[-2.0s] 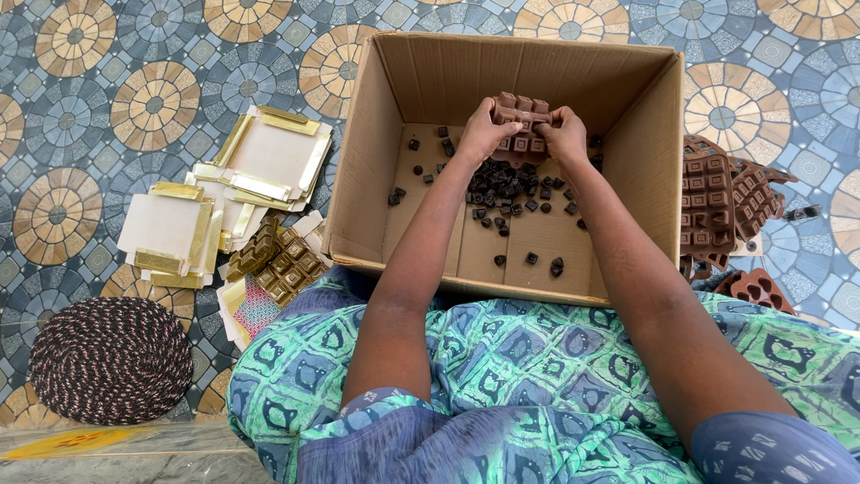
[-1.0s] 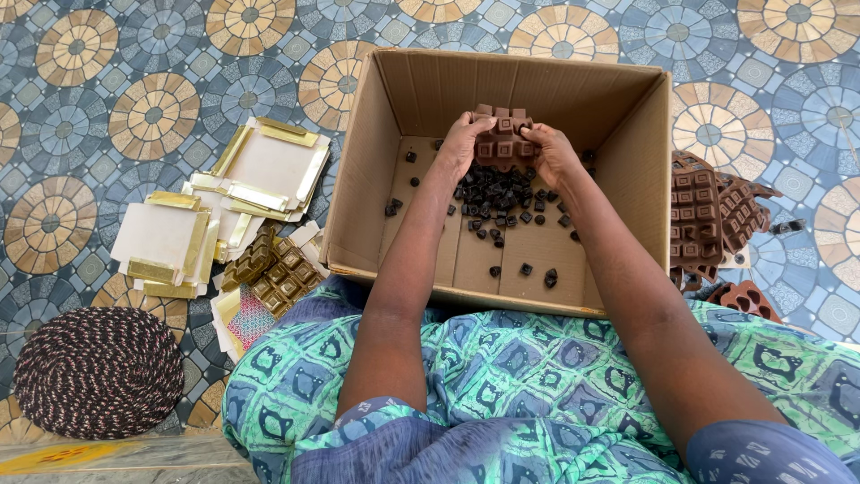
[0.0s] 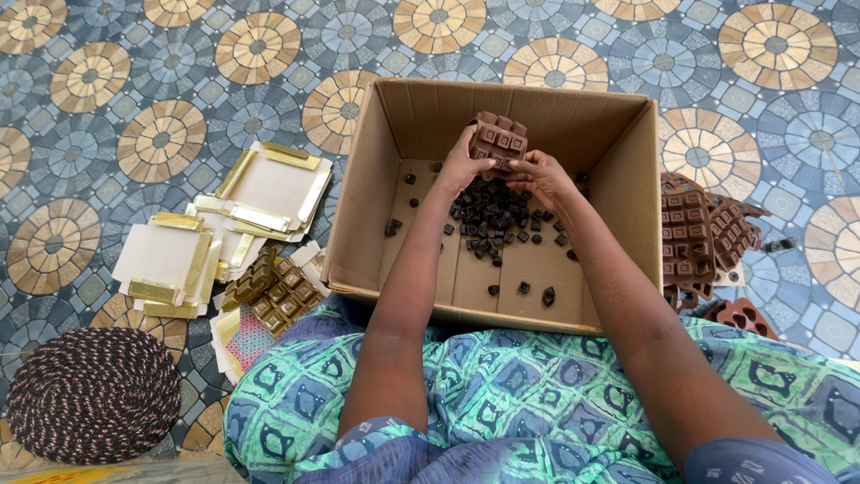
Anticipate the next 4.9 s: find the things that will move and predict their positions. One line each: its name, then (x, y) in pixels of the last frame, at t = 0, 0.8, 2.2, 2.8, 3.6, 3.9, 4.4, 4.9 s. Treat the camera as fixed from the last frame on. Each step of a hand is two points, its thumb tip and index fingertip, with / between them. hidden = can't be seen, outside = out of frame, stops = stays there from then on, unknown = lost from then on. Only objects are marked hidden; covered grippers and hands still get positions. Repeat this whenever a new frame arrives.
brown silicone mold with square cavities: (499, 144) (509, 150) (515, 149) (568, 184) (741, 140) (714, 208) stops
beige silicone mold with cone cavities: (730, 276) (730, 276) (730, 276) (730, 276) (730, 276) (730, 276) (734, 249) (759, 234)
left hand: (497, 161)/(486, 123) (497, 151)/(490, 146) (490, 144)/(493, 146) (501, 156)/(496, 162) (470, 198)/(460, 204) (476, 202)/(469, 203) (489, 206)/(481, 203) (469, 204)/(461, 203)
right hand: (513, 160)/(519, 159) (527, 149)/(534, 149) (545, 134)/(540, 135) (597, 161)/(604, 167) (766, 186)/(762, 180) (813, 185)/(812, 191) (725, 251)/(732, 258) (789, 235)/(788, 235)

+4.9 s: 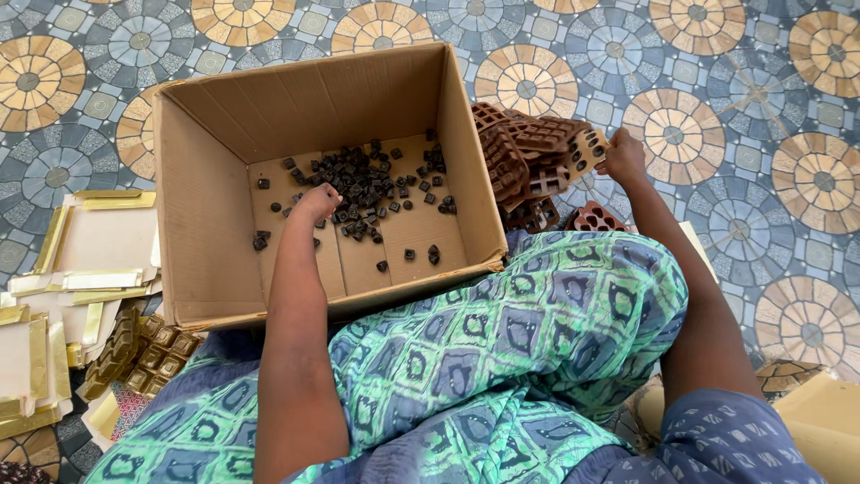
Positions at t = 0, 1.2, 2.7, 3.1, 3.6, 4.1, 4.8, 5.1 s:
beige silicone mold with cone cavities: (583, 152) (371, 115) (383, 222) (378, 216) (381, 204) (370, 202) (381, 218) (363, 203)
left hand: (340, 199)/(333, 201) (419, 115)/(348, 50) (366, 183)/(369, 181) (364, 182)/(361, 172) (361, 166)/(358, 160) (354, 163)/(352, 161) (380, 175)/(371, 163) (360, 169)/(346, 165)

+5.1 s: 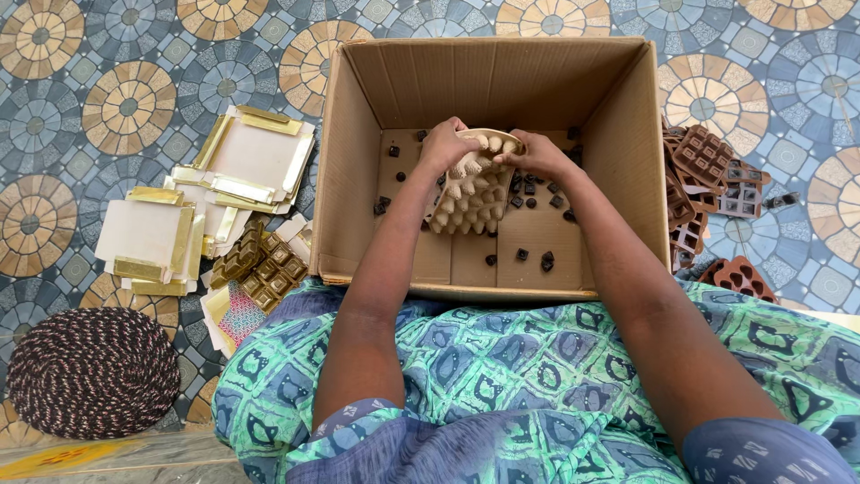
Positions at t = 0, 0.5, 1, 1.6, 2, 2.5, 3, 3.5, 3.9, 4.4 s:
beige silicone mold with cone cavities: (473, 184) (478, 191) (470, 183) (482, 183) (474, 186) (471, 190) (476, 198) (470, 207) (467, 196) (465, 190)
left hand: (479, 148)/(465, 140) (490, 154)/(474, 146) (463, 142)/(450, 124) (475, 147)/(465, 135) (473, 152)/(472, 140) (464, 140)/(462, 148) (491, 151)/(492, 156) (349, 70)/(313, 58) (495, 163)/(493, 135) (460, 143)/(453, 142)
right hand: (497, 162)/(503, 149) (493, 148)/(504, 142) (483, 155)/(498, 149) (498, 151)/(506, 139) (488, 157)/(493, 148) (482, 152)/(485, 147) (502, 147)/(508, 145) (488, 164)/(495, 157) (491, 147)/(495, 149) (476, 163)/(479, 168)

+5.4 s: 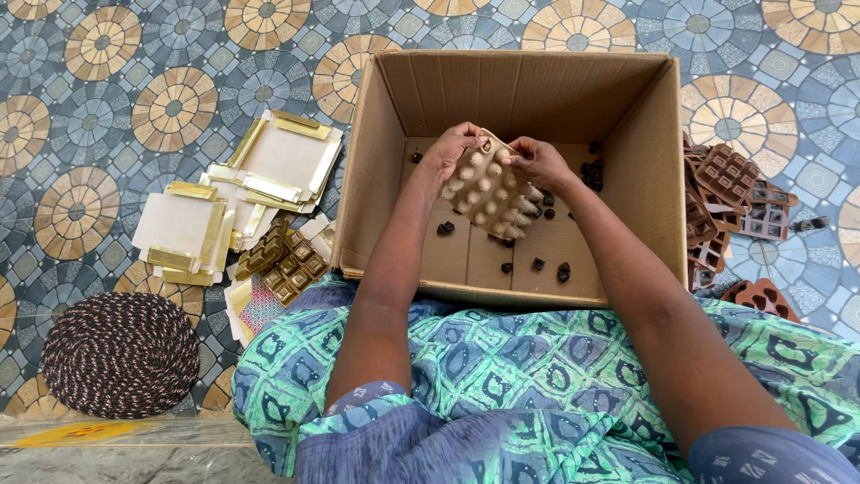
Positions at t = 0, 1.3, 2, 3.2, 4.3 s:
beige silicone mold with cone cavities: (492, 188) (502, 189) (494, 186) (491, 155) (527, 140)
left hand: (483, 137)/(478, 136) (503, 157)/(499, 140) (494, 159)/(500, 152) (496, 115)/(496, 118) (514, 151)/(506, 134)
right hand: (502, 161)/(507, 156) (517, 152)/(526, 150) (509, 163)/(515, 159) (505, 152)/(519, 136) (547, 119)/(555, 120)

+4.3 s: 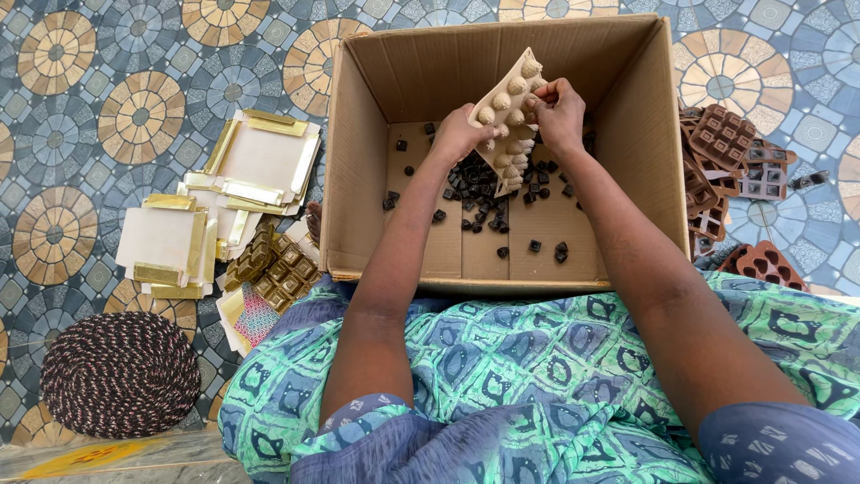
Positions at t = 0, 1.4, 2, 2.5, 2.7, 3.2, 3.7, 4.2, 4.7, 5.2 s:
beige silicone mold with cone cavities: (511, 121) (507, 124) (493, 133) (489, 122) (487, 107) (540, 117) (474, 102) (450, 111) (447, 120) (458, 83)
left hand: (497, 134)/(488, 117) (511, 122)/(499, 103) (487, 104)/(489, 92) (485, 102)/(473, 91) (463, 94)/(459, 79) (477, 95)/(482, 73) (414, 82)/(413, 82) (404, 91)/(424, 75) (411, 90)/(430, 72) (434, 85)/(447, 72)
right hand: (530, 98)/(538, 97) (513, 107)/(520, 108) (517, 95)/(531, 87) (514, 89)/(517, 78) (526, 99)/(529, 60) (565, 64)/(578, 58) (478, 77)/(470, 43) (499, 110)/(500, 94) (524, 100)/(527, 73) (500, 118)/(501, 101)

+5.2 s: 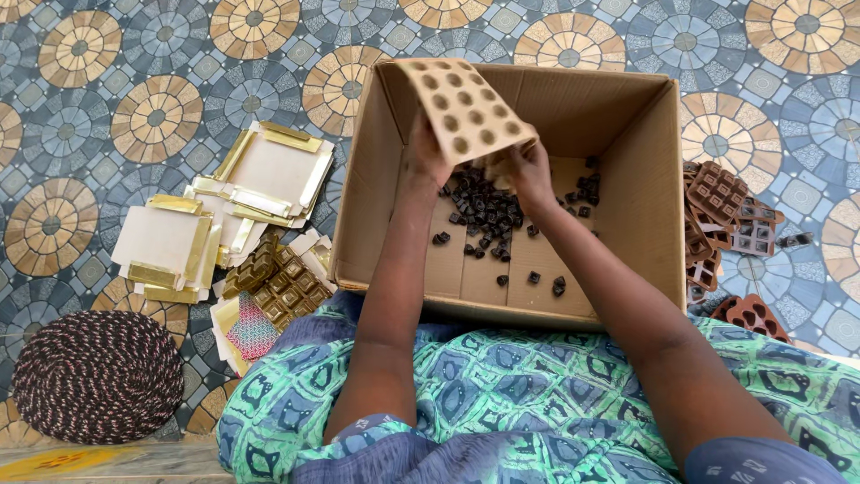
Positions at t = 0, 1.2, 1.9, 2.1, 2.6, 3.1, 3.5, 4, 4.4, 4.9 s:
beige silicone mold with cone cavities: (466, 112) (532, 160) (507, 154) (507, 148) (504, 160) (520, 176) (518, 182) (475, 175) (499, 193) (507, 191)
left hand: (444, 112)/(457, 101) (498, 156)/(490, 142) (491, 139)/(473, 117) (479, 130)/(467, 115) (487, 127)/(479, 130) (495, 140)/(499, 115) (510, 140)/(491, 137) (493, 134)/(476, 134) (502, 141)/(498, 138) (498, 130)/(499, 142)
right hand: (503, 146)/(505, 130) (514, 159)/(516, 153) (530, 141)/(527, 137) (539, 137)/(530, 134) (527, 151)/(551, 133) (518, 146)/(517, 136) (541, 139)/(525, 130) (510, 160)/(526, 123) (515, 150)/(518, 160) (521, 137)/(518, 151)

